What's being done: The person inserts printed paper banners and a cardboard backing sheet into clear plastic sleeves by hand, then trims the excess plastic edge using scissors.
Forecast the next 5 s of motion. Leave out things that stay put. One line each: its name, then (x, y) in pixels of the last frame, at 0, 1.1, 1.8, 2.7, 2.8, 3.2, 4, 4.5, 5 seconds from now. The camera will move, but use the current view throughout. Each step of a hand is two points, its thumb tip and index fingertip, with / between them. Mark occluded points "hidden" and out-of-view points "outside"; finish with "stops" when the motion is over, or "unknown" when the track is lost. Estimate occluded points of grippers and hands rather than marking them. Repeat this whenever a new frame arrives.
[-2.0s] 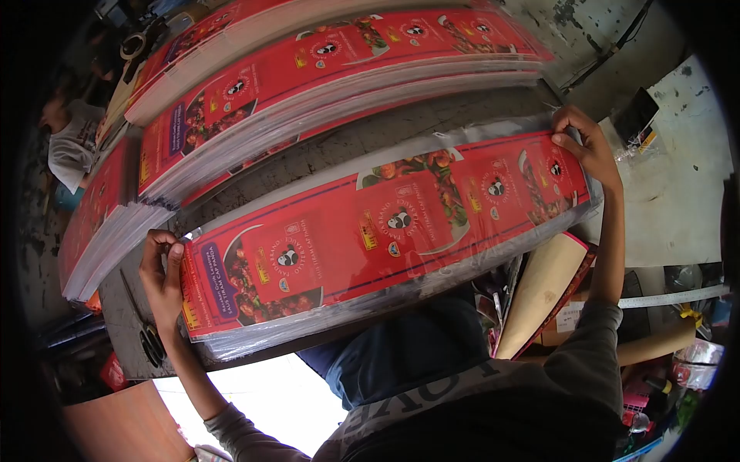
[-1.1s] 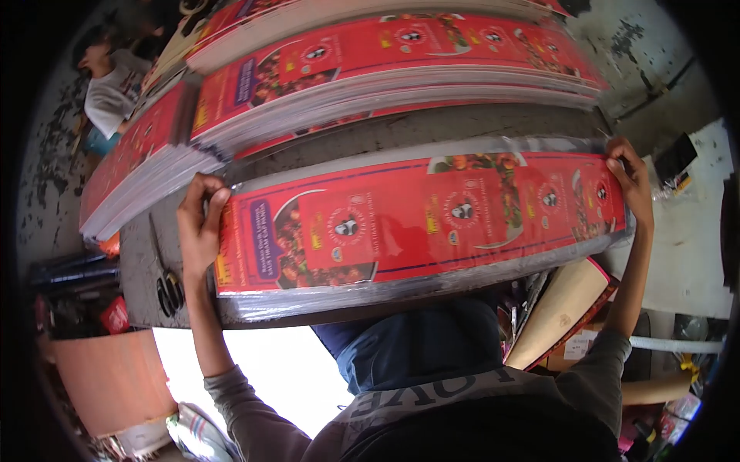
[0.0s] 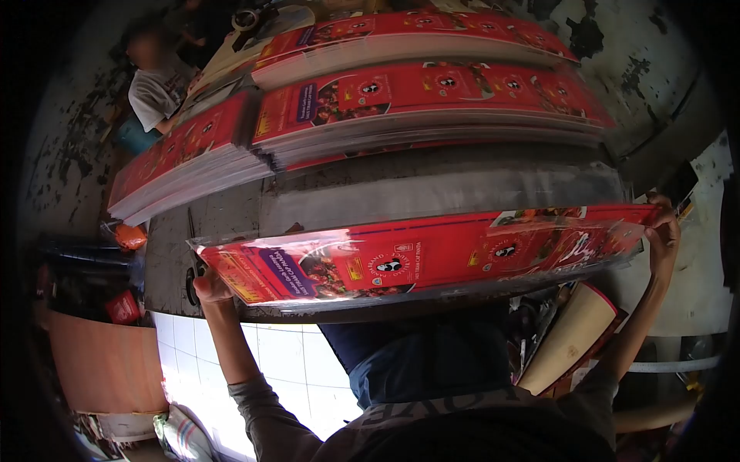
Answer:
red banner in clear plastic sleeve: (434, 254) (460, 333) (427, 258) (473, 233) stops
left hand: (189, 285)/(239, 241) (201, 354)/(218, 328) (443, 197)/(455, 165) (561, 143)/(557, 157) (559, 140)/(557, 150) (560, 138)/(557, 146) (565, 148)/(560, 149) (565, 149)/(560, 148) (563, 162)/(562, 152)
right hand: (644, 229)/(653, 227) (685, 281)/(690, 276) (531, 281)/(539, 268) (593, 239)/(595, 202) (593, 238)/(594, 203) (593, 239)/(593, 207) (590, 236)/(595, 206) (584, 235)/(591, 203) (578, 235)/(589, 204)

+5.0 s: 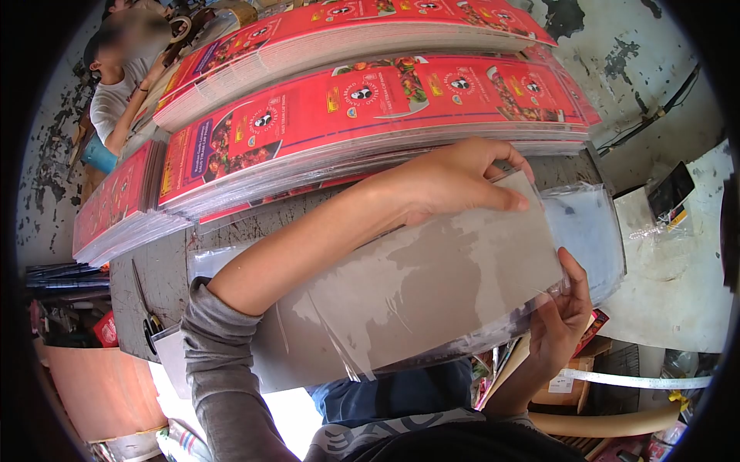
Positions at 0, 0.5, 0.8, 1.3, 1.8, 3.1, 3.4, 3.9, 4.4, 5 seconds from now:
red banner in clear plastic sleeve: (391, 296) (358, 305) (332, 310) (314, 335) (315, 213) (330, 231) (327, 235) (330, 242) (331, 242) (314, 149)
left hand: (523, 207)/(526, 185) (457, 324)/(488, 250) (287, 424)/(254, 373) (166, 377)/(160, 366) (120, 240)/(99, 218) (145, 235)/(142, 233) (138, 236)/(138, 237) (142, 242)/(145, 238) (145, 242)/(143, 238) (78, 187)/(82, 181)
right hand: (537, 296)/(558, 252) (537, 286)/(558, 244) (528, 313)/(547, 270) (563, 297)/(565, 272) (660, 173)/(667, 145) (611, 143)/(611, 144) (611, 142)/(612, 143) (614, 145)/(615, 152) (618, 148)/(616, 150) (624, 104)/(620, 93)

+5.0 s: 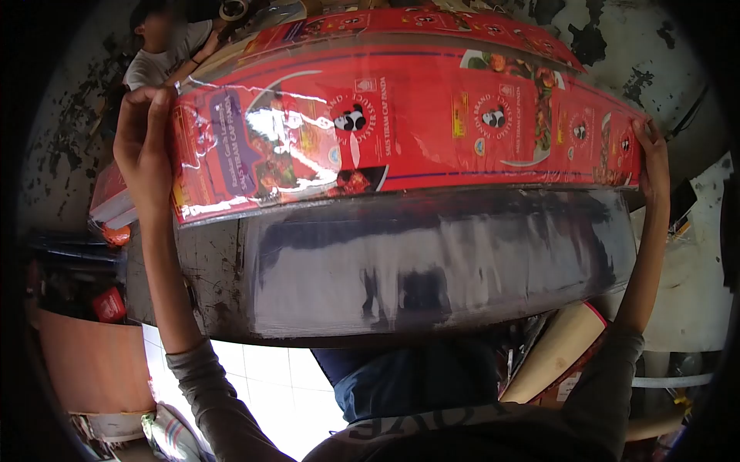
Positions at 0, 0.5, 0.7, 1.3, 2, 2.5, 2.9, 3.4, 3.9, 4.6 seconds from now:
red banner in clear plastic sleeve: (422, 118) (413, 95) (413, 96) (414, 94) stops
red printed cardboard banner: (387, 20) (387, 20) (387, 20) (387, 20) (388, 19) (387, 32) (384, 251) (366, 282) stops
left hand: (162, 92)/(166, 90) (300, 140)/(294, 108) (300, 139)/(296, 110) (301, 137)/(296, 113) (301, 138)/(295, 113) (273, 127)/(250, 91) (266, 283)/(273, 266) (266, 313)/(268, 301) (264, 311)/(266, 299) (260, 315)/(262, 304)
right hand: (636, 119)/(633, 112) (586, 100)/(585, 97) (585, 99)/(587, 96) (601, 93)/(598, 86) (530, 63)/(529, 37) (563, 79)/(535, 45) (531, 286)/(529, 270) (501, 318)/(511, 293) (569, 310)/(562, 286) (605, 298)/(587, 278)

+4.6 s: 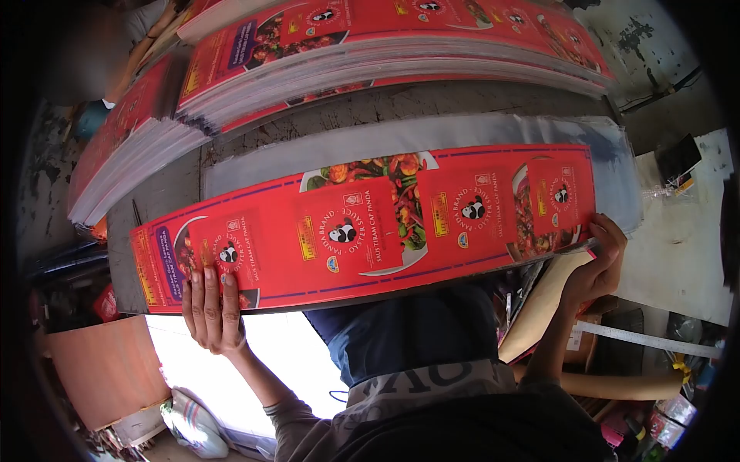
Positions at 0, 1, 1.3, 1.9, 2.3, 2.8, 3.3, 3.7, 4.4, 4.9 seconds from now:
red printed cardboard banner: (335, 234) (324, 240) (321, 236) (320, 244) (325, 274) (316, 254) (307, 259) (316, 257) (296, 275) (293, 286)
black-handled scissors: (136, 214) (136, 214) (136, 214) (136, 214) (136, 214) (101, 312) (215, 354) (545, 203) (580, 247) (539, 312)
left hand: (228, 284)/(226, 273) (223, 278)/(219, 267) (181, 292)/(145, 265) (169, 279)/(136, 276) (142, 329)/(137, 310) (118, 340)/(116, 314) (326, 386)/(216, 353) (483, 328)/(488, 268) (422, 319)/(450, 346) (393, 325)/(426, 360)
right hand: (616, 249)/(595, 224) (602, 221)/(612, 205) (595, 215)/(602, 200) (579, 235)/(584, 217) (601, 270)/(597, 241) (375, 303)/(357, 253) (337, 429)/(287, 338) (551, 319)/(540, 232) (574, 321)/(562, 265) (557, 364)/(544, 322)

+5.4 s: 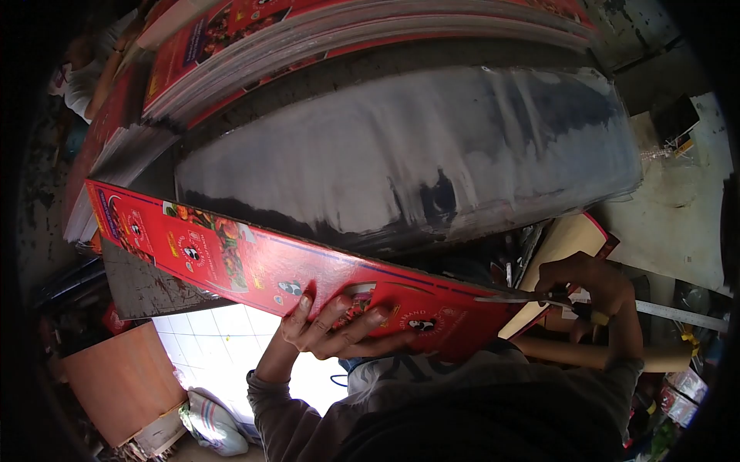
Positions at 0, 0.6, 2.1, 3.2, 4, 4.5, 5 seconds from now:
black-handled scissors: (543, 297) (546, 290) (537, 276) (531, 275) (530, 276) stops
left hand: (378, 309)/(412, 338) (380, 305)/(413, 331) (392, 325)/(411, 317) stops
right hand: (566, 355)/(539, 297) (570, 341)/(545, 287) (563, 322)/(542, 273) (550, 304)/(536, 271) (552, 324)/(525, 274) (547, 285)/(521, 268) (544, 323)/(518, 271)

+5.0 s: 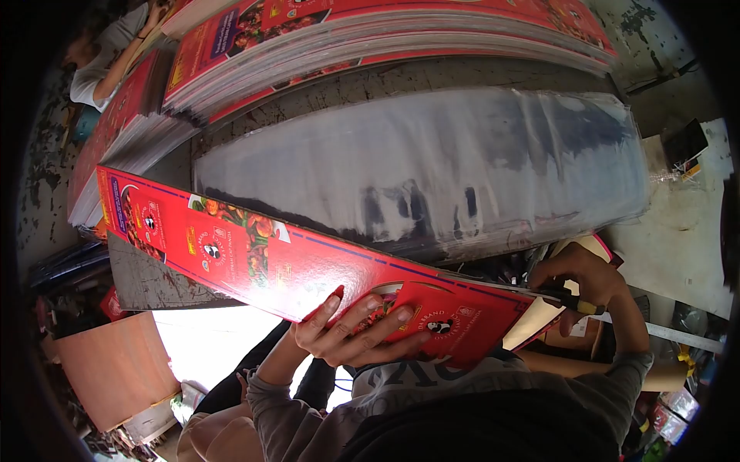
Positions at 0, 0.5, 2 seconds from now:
red printed cardboard banner: (275, 264) (286, 273) (305, 284)
black-handled scissors: (536, 292) (532, 302) (516, 307)
left hand: (406, 341)/(425, 334) (408, 330)/(440, 344) (424, 363)/(451, 352)
right hand: (552, 340)/(530, 289) (552, 303)/(516, 296) (533, 315)/(499, 305)

